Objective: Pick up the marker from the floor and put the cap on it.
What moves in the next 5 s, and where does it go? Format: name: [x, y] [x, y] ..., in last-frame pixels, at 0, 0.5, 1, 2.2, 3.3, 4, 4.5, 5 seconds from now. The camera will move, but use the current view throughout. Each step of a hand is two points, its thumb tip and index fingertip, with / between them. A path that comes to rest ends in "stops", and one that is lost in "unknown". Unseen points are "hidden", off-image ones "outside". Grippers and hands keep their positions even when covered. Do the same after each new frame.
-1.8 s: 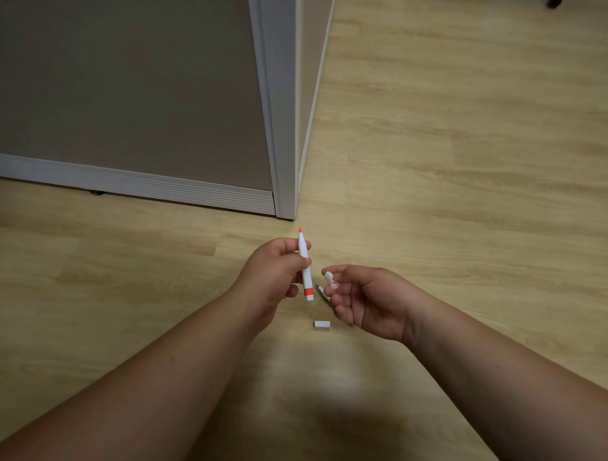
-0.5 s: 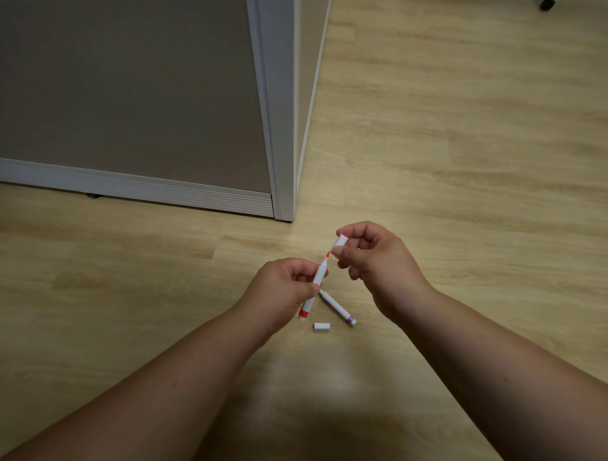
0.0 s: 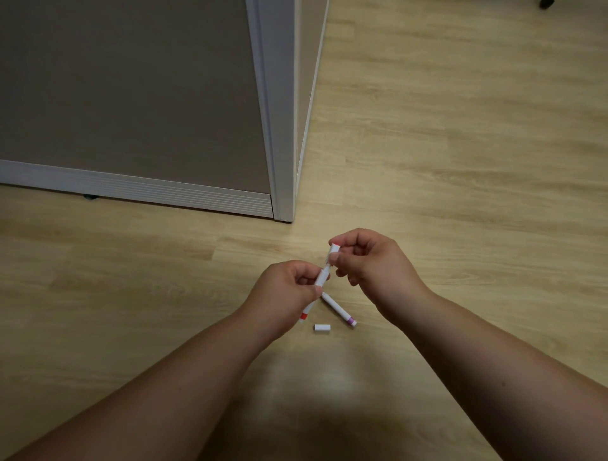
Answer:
white marker with red band: [315, 288] [313, 300] [292, 313] [275, 337] stops
white cap of red marker: [333, 252] [327, 277] [294, 302] hidden hidden hidden hidden hidden
white marker with purple band: [338, 308] [338, 308] [334, 305] [286, 291] [306, 307] [305, 310] [301, 299] [323, 298]
white cap of purple marker: [322, 328] [322, 328] [322, 328] hidden [323, 255] [316, 279] [299, 274] hidden
left hand: [319, 284]/[329, 273] [316, 295]/[324, 293] [289, 317]/[287, 318] [298, 279]/[298, 282] [316, 298]/[321, 296] [314, 299]/[318, 304] [308, 295]/[313, 295] [278, 299]/[277, 310]
right hand: [331, 257]/[330, 247] [326, 277]/[326, 275] [349, 317]/[348, 316] [316, 324]/[314, 327] [320, 261]/[324, 252] [315, 283]/[318, 277] [314, 307]/[316, 311] [322, 311]/[322, 315]

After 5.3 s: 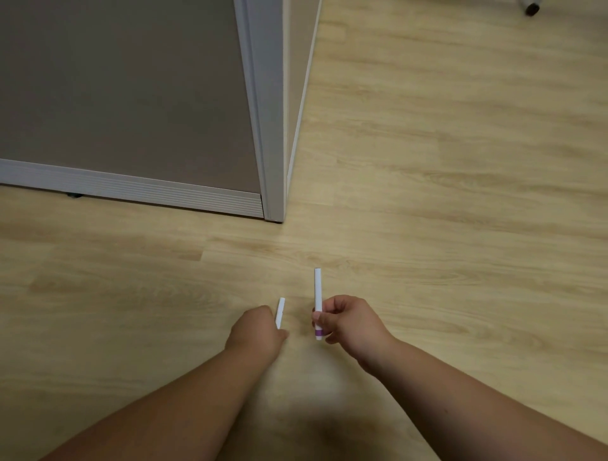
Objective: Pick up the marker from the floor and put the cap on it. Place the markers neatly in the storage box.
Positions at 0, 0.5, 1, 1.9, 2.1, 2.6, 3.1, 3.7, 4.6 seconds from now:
white marker with red band: [279, 318] [298, 308] [308, 321] hidden hidden hidden hidden hidden hidden
white marker with purple band: [318, 303] [324, 306] [331, 320] hidden hidden hidden hidden hidden hidden
left hand: [286, 329]/[271, 328] [297, 314]/[294, 309] [302, 322]/[301, 316] unknown
right hand: [316, 317]/[316, 320] [319, 319]/[322, 323] [324, 335]/[324, 339] unknown

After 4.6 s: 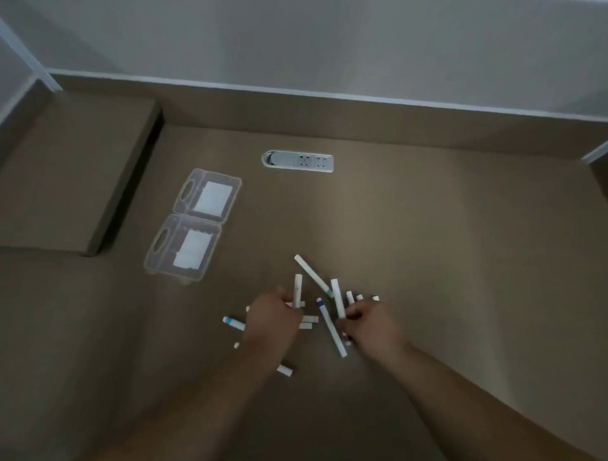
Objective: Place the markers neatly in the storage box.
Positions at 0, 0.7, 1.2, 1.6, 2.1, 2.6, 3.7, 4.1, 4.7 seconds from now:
white marker with red band: [297, 297] [314, 300] [314, 300] [343, 263] [362, 241] [355, 238] [366, 213] [369, 212] [361, 206]
white marker with purple band: [340, 305] [330, 302] [328, 301] [337, 287] [349, 268] [362, 248] [370, 229] [373, 221] [363, 220]
clear plastic storage box: [195, 224] [195, 224] [195, 224] [195, 224] [195, 224] [195, 224] [308, 263] stops
white marker with brown band: [278, 367] [288, 369] hidden hidden hidden [336, 267] [354, 241] stops
white marker with light blue band: [237, 325] [273, 341] [262, 313] [302, 252] [330, 232] [334, 245] [352, 228] [353, 227] [347, 220]
white marker with lime band: [304, 326] [294, 323] hidden hidden hidden [340, 248] [357, 225] stops
white marker with yellow band: [309, 319] [293, 315] [302, 312] [314, 292] [328, 267] [342, 242] [357, 220] [360, 219] [352, 211]
plain white marker: [289, 304] [283, 305] [288, 299] [319, 243] [345, 225] [345, 235] [358, 215] [361, 213] [352, 201]
white marker with light green band: [313, 275] [313, 275] [311, 271] [346, 239] [367, 220] [386, 202] stops
white marker with dark blue band: [332, 327] [332, 327] [324, 315] [351, 333] [363, 315] [387, 297] stops
white marker with dark green band: [351, 298] [351, 291] hidden hidden hidden [378, 256] [383, 229] [385, 228] [372, 223]
white marker with orange band: [360, 298] [361, 297] hidden hidden hidden [393, 269] [401, 244] [404, 242] [393, 231]
white marker with black band: [376, 298] [376, 297] [376, 296] [405, 307] [421, 288] [414, 259] stops
left hand: [298, 309]/[298, 304] [292, 321]/[274, 297] [315, 320]/[294, 288] [350, 274]/[339, 244] [372, 257]/[362, 227] [270, 235]/[245, 210] [359, 281]/[321, 250] [293, 246]/[287, 210] [295, 249]/[289, 218]
right hand: [345, 324]/[345, 332] [339, 315]/[344, 291] [324, 317]/[331, 281] [347, 281]/[347, 251] [365, 256]/[367, 230] [332, 279]/[345, 249] [357, 249]/[363, 222] [359, 249]/[364, 221] [357, 251]/[365, 250]

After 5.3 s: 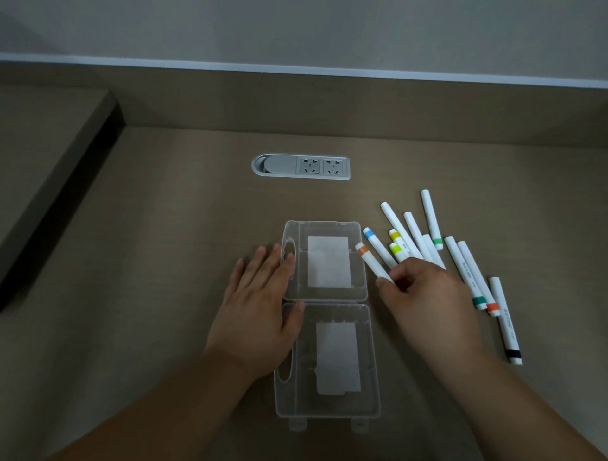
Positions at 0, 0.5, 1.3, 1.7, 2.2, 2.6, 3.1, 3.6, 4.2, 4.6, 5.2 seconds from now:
white marker with brown band: [375, 265] [357, 265] [370, 243] [416, 235] [369, 243] [352, 244] [350, 259] [359, 259] stops
white marker with light blue band: [380, 248] [380, 248] [380, 248] [380, 248] [380, 248] [380, 248] [380, 248] [382, 265] [374, 263] [383, 249] [374, 252]
right hand: [382, 277]/[387, 286] [365, 275]/[368, 276] [371, 256]/[373, 258] [394, 245]/[389, 229] [362, 253]/[367, 243] [363, 256]/[361, 259] [358, 258]/[361, 259] [386, 253]/[389, 260] [375, 259]/[376, 274] [383, 256]/[368, 248] [374, 258]/[364, 241]

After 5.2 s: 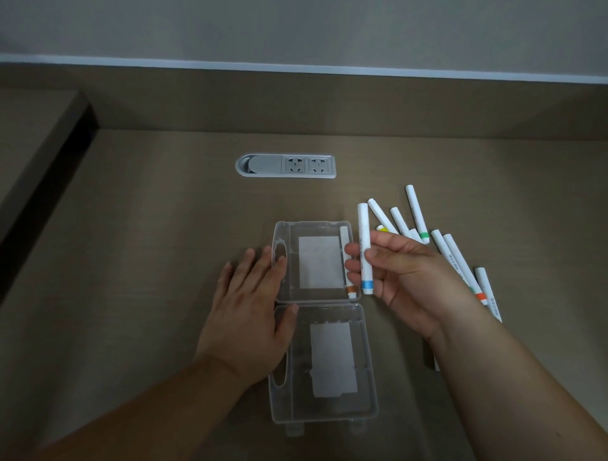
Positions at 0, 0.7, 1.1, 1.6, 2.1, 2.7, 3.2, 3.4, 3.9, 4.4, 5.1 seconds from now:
white marker with light blue band: [365, 249] [340, 263] stops
white marker with lime band: hidden hidden hidden [396, 256] [391, 263] [374, 243] [355, 255] [336, 258] [324, 242] [328, 235] [330, 264]
white marker with yellow band: [383, 229] [383, 229] [383, 229] [383, 229] [383, 229] [383, 229] [383, 229] [383, 229] [383, 229] [383, 229] [384, 256]
right hand: [366, 255]/[354, 238] [337, 255]/[346, 253] [334, 257]/[349, 262] [407, 256]/[408, 267] [393, 268]/[401, 277] [369, 248]/[362, 258] [354, 247]/[345, 234] [327, 250]/[338, 239] [322, 251]/[335, 261] [315, 252]/[324, 250] [389, 260]/[397, 267]

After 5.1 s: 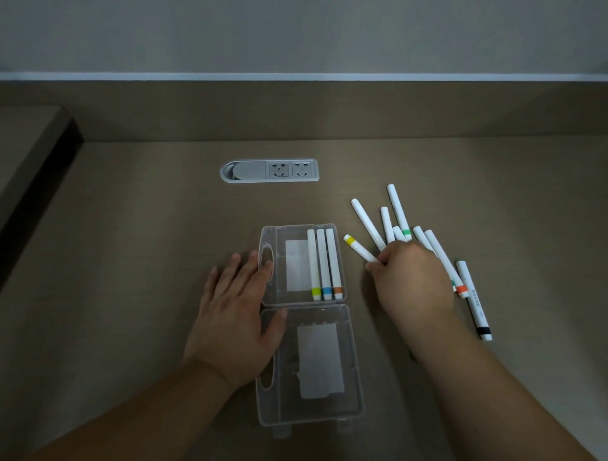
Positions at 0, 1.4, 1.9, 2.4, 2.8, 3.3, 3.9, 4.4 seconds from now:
white marker with yellow band: [366, 253] [320, 251] [306, 263] stops
plain white marker: [369, 224] [369, 224] [369, 224] [369, 224] [359, 213] [332, 231] [319, 253] [289, 260]
right hand: [372, 257]/[380, 264] [318, 255]/[311, 241] [301, 252]/[308, 248] [296, 254]/[311, 261] [359, 220]/[371, 232] [332, 225]/[338, 232] [321, 249]/[313, 243] [284, 255]/[296, 242]

